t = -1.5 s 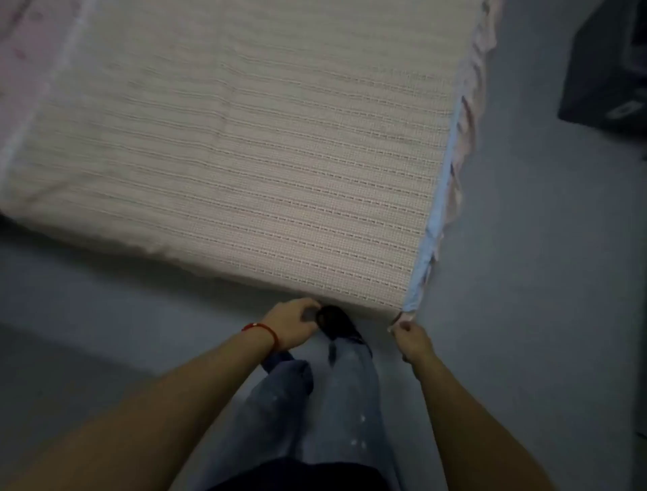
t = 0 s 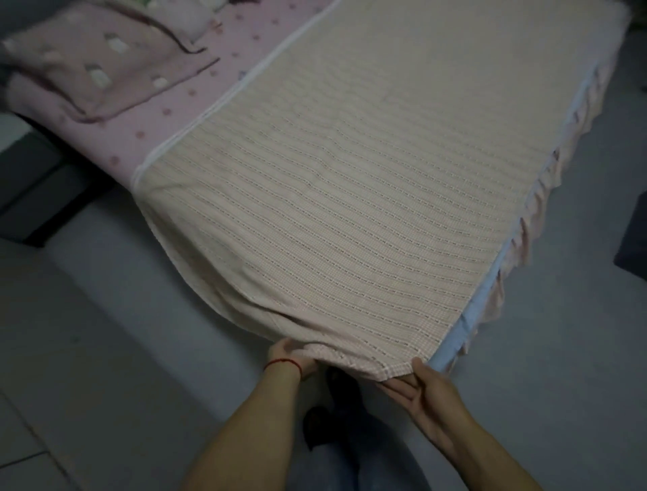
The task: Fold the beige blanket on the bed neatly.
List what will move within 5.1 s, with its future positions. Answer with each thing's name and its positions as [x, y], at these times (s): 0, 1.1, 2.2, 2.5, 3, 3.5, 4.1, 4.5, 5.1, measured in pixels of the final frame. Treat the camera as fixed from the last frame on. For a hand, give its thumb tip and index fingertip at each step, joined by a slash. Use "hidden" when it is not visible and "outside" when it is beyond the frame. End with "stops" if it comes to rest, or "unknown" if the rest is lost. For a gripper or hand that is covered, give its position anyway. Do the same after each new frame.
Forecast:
beige striped blanket: [374, 167] [365, 194] [397, 178] [451, 141] [497, 72] [464, 77] [443, 79] [433, 96] [430, 124]
left hand: [302, 333]/[309, 338] [212, 478]/[218, 451] [240, 425]/[250, 421] [337, 306]/[339, 305] [534, 105]/[513, 108] [541, 139]/[538, 131] [561, 122]/[540, 105] [523, 180]/[515, 182] [473, 266]/[469, 265]
right hand: [411, 360]/[394, 355] [407, 375]/[401, 394] [423, 364]/[429, 374] [472, 316]/[471, 322] [606, 185]/[600, 192] [608, 98]/[606, 106] [523, 110]/[515, 114] [528, 111]/[531, 113] [533, 107]/[538, 116]

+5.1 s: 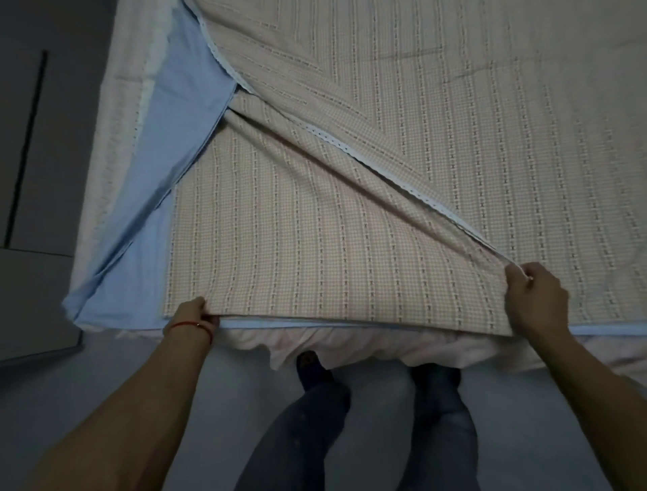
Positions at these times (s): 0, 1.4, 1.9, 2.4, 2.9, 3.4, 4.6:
beige striped blanket: [425, 152] [352, 90] stops
light blue sheet: [157, 172] [157, 172] [193, 183] [187, 204] [168, 207] [168, 141] [151, 84]
left hand: [203, 302]/[210, 298] [203, 160]/[217, 139] [98, 160]/[82, 127] [115, 246]/[86, 216] [72, 233]/[78, 220] [167, 138]/[164, 109] [176, 140]/[176, 116]
right hand: [515, 263]/[516, 282] [258, 196]/[252, 165] [260, 195]/[263, 171] [256, 194]/[260, 169] [175, 164]/[183, 155] [149, 30]/[186, 47] [116, 30]/[120, 29]

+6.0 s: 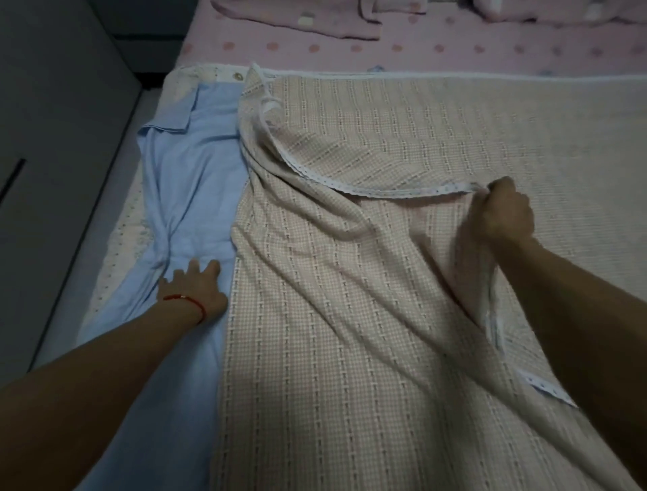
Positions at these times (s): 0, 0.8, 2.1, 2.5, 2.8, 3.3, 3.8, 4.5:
beige striped blanket: [425, 263] [504, 223] [443, 195] [444, 201] [474, 245] [504, 266] [564, 297] [629, 330]
left hand: [223, 292]/[211, 267] [451, 310]/[449, 254] [422, 307]/[449, 251] [421, 304]/[446, 251] [535, 311]/[492, 311] [602, 321]/[603, 304] [642, 363]/[620, 341] outside
right hand: [483, 191]/[494, 194] [490, 296]/[493, 272] [460, 252]/[454, 227] [463, 244]/[461, 227] [449, 201]/[447, 192] [524, 148]/[522, 152] [569, 210]/[555, 200] [601, 276]/[592, 275]

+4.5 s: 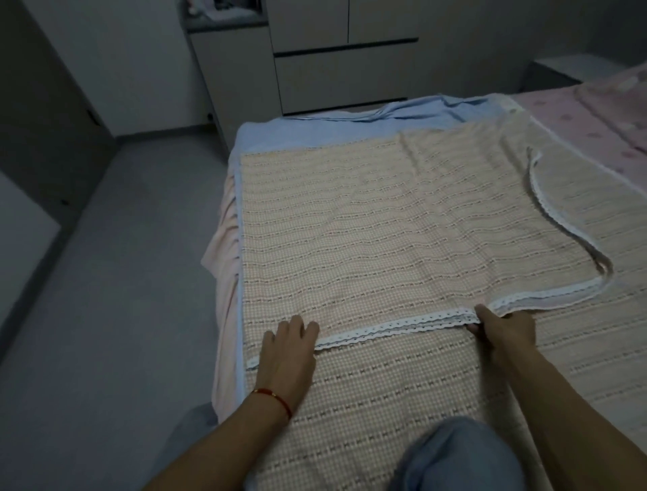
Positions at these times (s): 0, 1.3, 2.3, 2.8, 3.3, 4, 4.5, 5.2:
beige striped blanket: [425, 283] [495, 222] [521, 219] [510, 229] [452, 286] [452, 286] [463, 263] [459, 256]
left hand: [298, 367]/[310, 345] [492, 185]/[494, 172] [491, 197]/[496, 182] unknown
right hand: [478, 301]/[482, 315] [544, 178]/[567, 165] [614, 203]/[619, 217] [617, 232]/[631, 238] [604, 220]/[624, 212] [543, 154]/[552, 152] [539, 131]/[553, 130] [534, 114]/[542, 119]

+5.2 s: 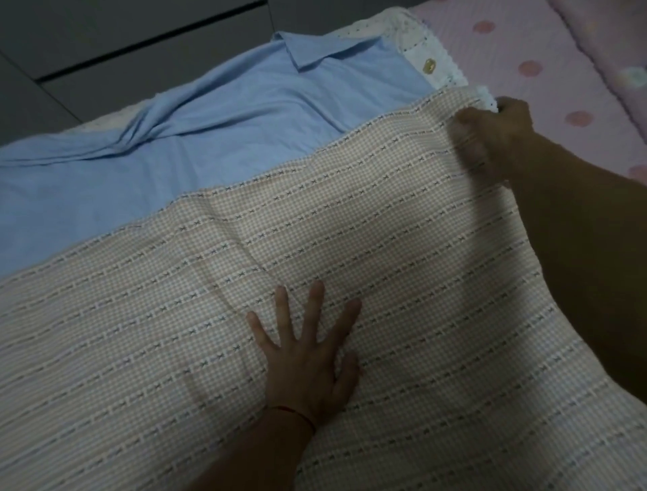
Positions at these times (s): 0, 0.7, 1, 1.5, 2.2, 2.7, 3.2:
beige striped blanket: [374, 294] [378, 287] [377, 314] stops
left hand: [353, 351]/[349, 302] [351, 351]/[348, 303] [350, 351]/[348, 301] [351, 353]/[342, 299] [39, 329]/[28, 285] [33, 331]/[34, 285] [51, 324]/[44, 282]
right hand: [463, 107]/[481, 105] [507, 89]/[514, 86] [428, 133]/[451, 98] [390, 451]/[431, 404] outside/[248, 459] [193, 490]/[253, 456] outside

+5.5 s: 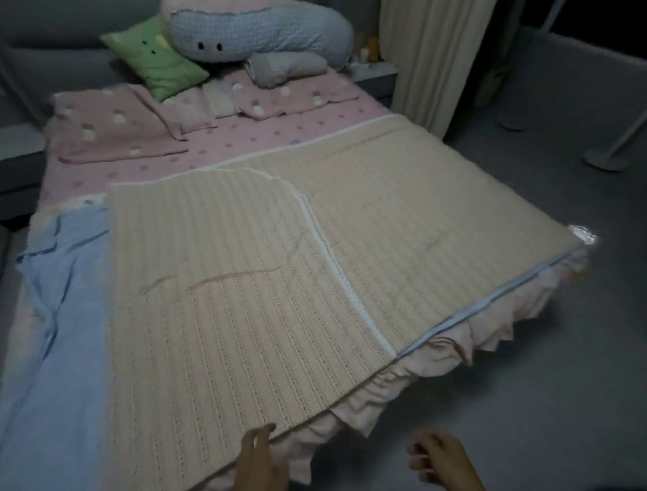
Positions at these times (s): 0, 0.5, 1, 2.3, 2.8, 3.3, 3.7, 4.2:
beige striped blanket: [303, 268] [303, 268] [303, 268] [475, 183] [523, 146] [454, 184] [388, 206] [341, 224]
left hand: [275, 462]/[277, 415] [485, 316]/[478, 302] [599, 231]/[590, 222] [591, 214]/[577, 212] [592, 193]/[584, 202] [521, 214]/[526, 224] [434, 258]/[439, 263] [353, 315]/[358, 330]
right hand: [424, 436]/[417, 442] [581, 317]/[573, 321] [633, 252]/[626, 256] [574, 241]/[576, 248] [604, 198]/[611, 196] [549, 220]/[551, 223] [488, 242]/[478, 246] [375, 266]/[381, 278]

